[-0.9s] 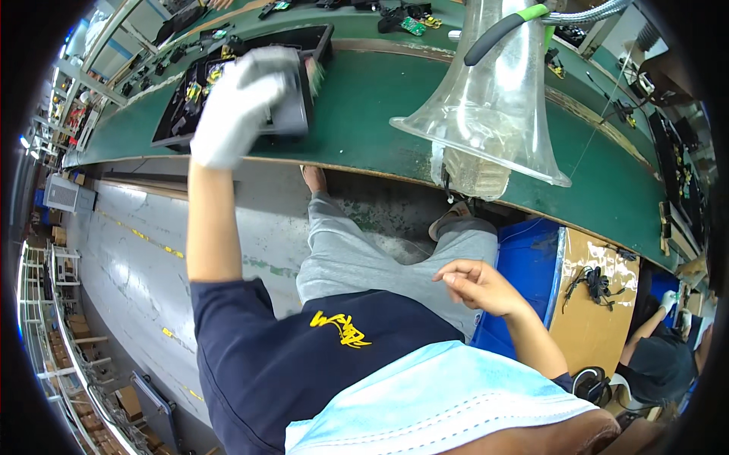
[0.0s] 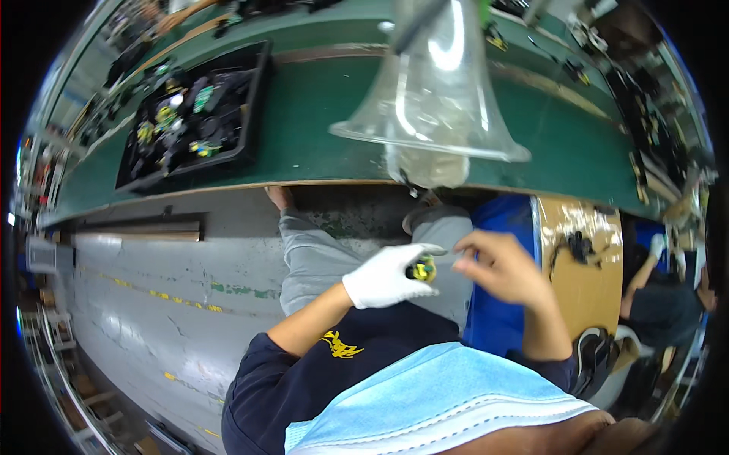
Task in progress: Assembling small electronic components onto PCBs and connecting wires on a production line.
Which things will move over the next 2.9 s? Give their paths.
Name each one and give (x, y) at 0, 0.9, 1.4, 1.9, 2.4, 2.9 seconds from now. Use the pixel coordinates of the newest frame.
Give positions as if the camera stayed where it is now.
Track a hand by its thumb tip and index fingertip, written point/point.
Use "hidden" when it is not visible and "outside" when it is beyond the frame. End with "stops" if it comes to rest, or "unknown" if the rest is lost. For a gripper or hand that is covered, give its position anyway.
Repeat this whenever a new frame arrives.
small green and yellow circuit board with black housing: (423, 270) (390, 260) (406, 263) (389, 262) (427, 285) (433, 281)
short black cable with connector: (600, 210) (603, 207) (623, 194) (507, 303) (470, 271) (439, 245)
left hand: (434, 294)/(439, 249) (403, 280)/(407, 256) (410, 268)/(412, 245) (371, 256)/(399, 251) (427, 303)/(432, 277) (429, 299)/(438, 269)
right hand: (457, 268)/(461, 251) (579, 203)/(586, 197) (643, 195)/(646, 190) (484, 323)/(480, 319) (433, 247)/(427, 244) (443, 259)/(437, 264)

